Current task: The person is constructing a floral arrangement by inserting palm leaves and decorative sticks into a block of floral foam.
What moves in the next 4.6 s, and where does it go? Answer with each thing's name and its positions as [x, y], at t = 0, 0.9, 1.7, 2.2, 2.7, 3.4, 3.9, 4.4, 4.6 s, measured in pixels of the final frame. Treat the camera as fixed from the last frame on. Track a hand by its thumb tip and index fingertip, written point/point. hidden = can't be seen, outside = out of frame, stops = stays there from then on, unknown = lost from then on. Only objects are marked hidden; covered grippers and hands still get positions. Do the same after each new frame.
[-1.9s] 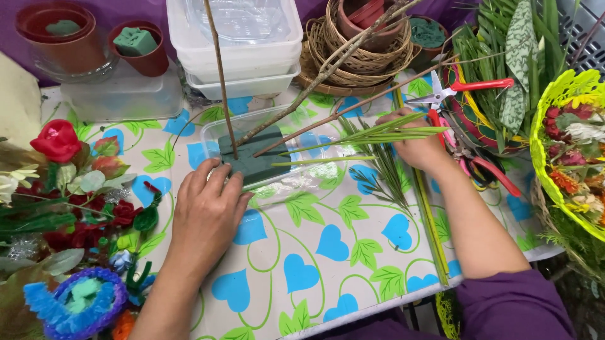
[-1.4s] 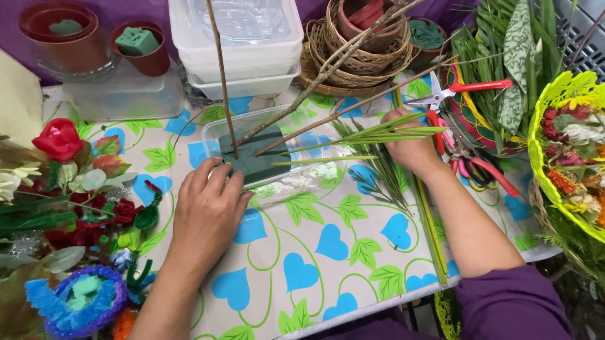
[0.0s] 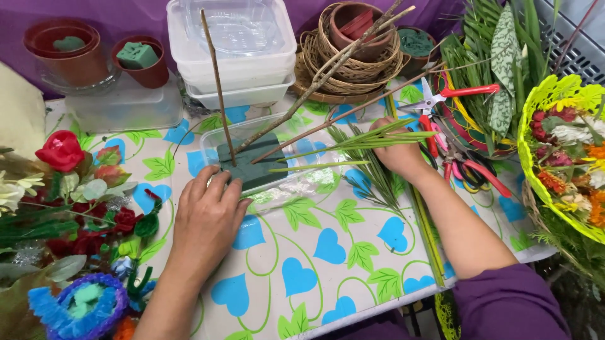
left hand: [248, 199]/[239, 183] [248, 200]/[240, 183] [247, 200]/[238, 174] [248, 202]/[239, 174] [256, 200]/[237, 174] [239, 186]/[216, 157] [168, 183]/[143, 150] [166, 183]/[168, 151] [176, 183]/[183, 155]
right hand: [372, 137]/[373, 133] [410, 116]/[402, 107] [511, 182]/[495, 170] unknown

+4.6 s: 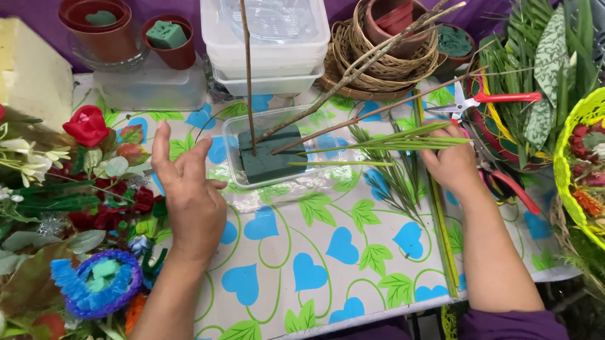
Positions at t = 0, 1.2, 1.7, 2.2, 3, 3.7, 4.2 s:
short narrow-leaved palm sprig: [374, 154] [374, 154] [374, 154] [374, 154] [374, 154] [416, 119] [463, 110]
left hand: [197, 169]/[207, 142] [219, 163]/[216, 144] [224, 163]/[219, 146] [226, 165]/[222, 149] [228, 166]/[226, 150] stops
right hand: [419, 145]/[420, 134] [424, 154]/[428, 140] [429, 153]/[429, 137] [413, 155]/[419, 141] [385, 176]/[395, 166] [428, 132]/[433, 134] [469, 129]/[470, 116]

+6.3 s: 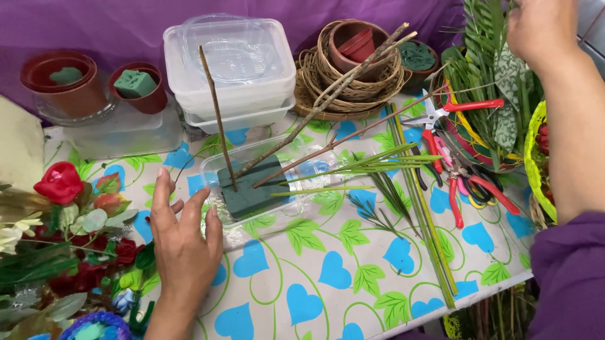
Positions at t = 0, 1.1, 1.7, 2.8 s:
right hand: [516, 7]/[513, 2] [507, 79]/[481, 61] [494, 87]/[488, 41] [505, 60]/[493, 57]

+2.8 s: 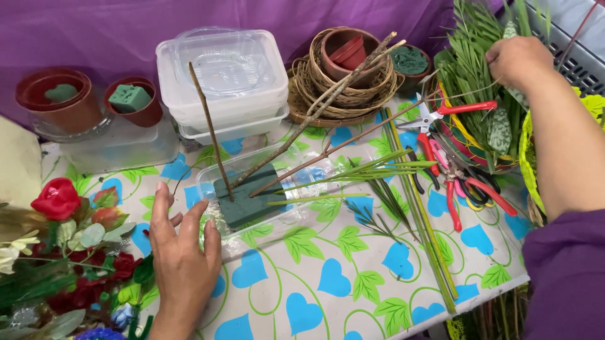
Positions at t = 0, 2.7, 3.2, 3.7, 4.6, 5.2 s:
long green palm frond: [475, 57] hidden hidden [527, 120] [365, 146] [304, 141]
left hand: [210, 222]/[204, 203] [210, 218]/[207, 199] [218, 218]/[212, 204] [252, 234]/[242, 216] [261, 247]/[253, 217] [247, 235]/[247, 228]

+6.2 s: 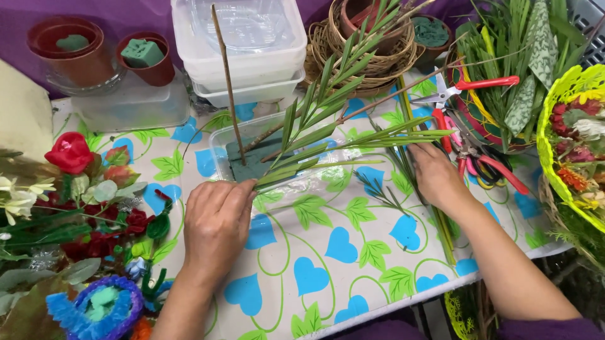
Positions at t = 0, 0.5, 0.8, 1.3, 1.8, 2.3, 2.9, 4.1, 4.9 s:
long green palm frond: [321, 102] [324, 101] [328, 101] [326, 102] [329, 102] [343, 110] [340, 100] [332, 109] [327, 103]
red-handled pruning shears: [450, 93] [450, 93] [450, 93] [461, 95] [468, 102] stops
right hand: [418, 168]/[410, 148] [437, 122]/[443, 129] [439, 119]/[448, 123] [451, 122]/[460, 120] [461, 127]/[472, 126] [487, 109]/[484, 109] [401, 104]/[403, 85] [279, 191]/[260, 166] [273, 155]/[266, 151]

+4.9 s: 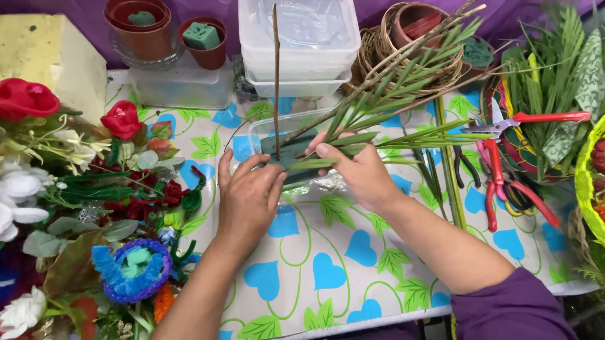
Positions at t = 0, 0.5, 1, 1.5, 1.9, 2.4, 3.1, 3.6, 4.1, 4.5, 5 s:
long green palm frond: [378, 106] [496, 158] [471, 172] [401, 175] [401, 175] [401, 175] [428, 178] [512, 219] [484, 185] [454, 255] [461, 276]
right hand: [317, 148]/[311, 144] [433, 170]/[425, 165] [438, 186]/[432, 181] [428, 183]/[420, 168] [415, 191]/[415, 179] [397, 225]/[377, 216] [398, 218]/[394, 215] [530, 217]/[542, 205] [577, 167]/[578, 134] [421, 204]/[400, 199] [399, 218]/[391, 211]

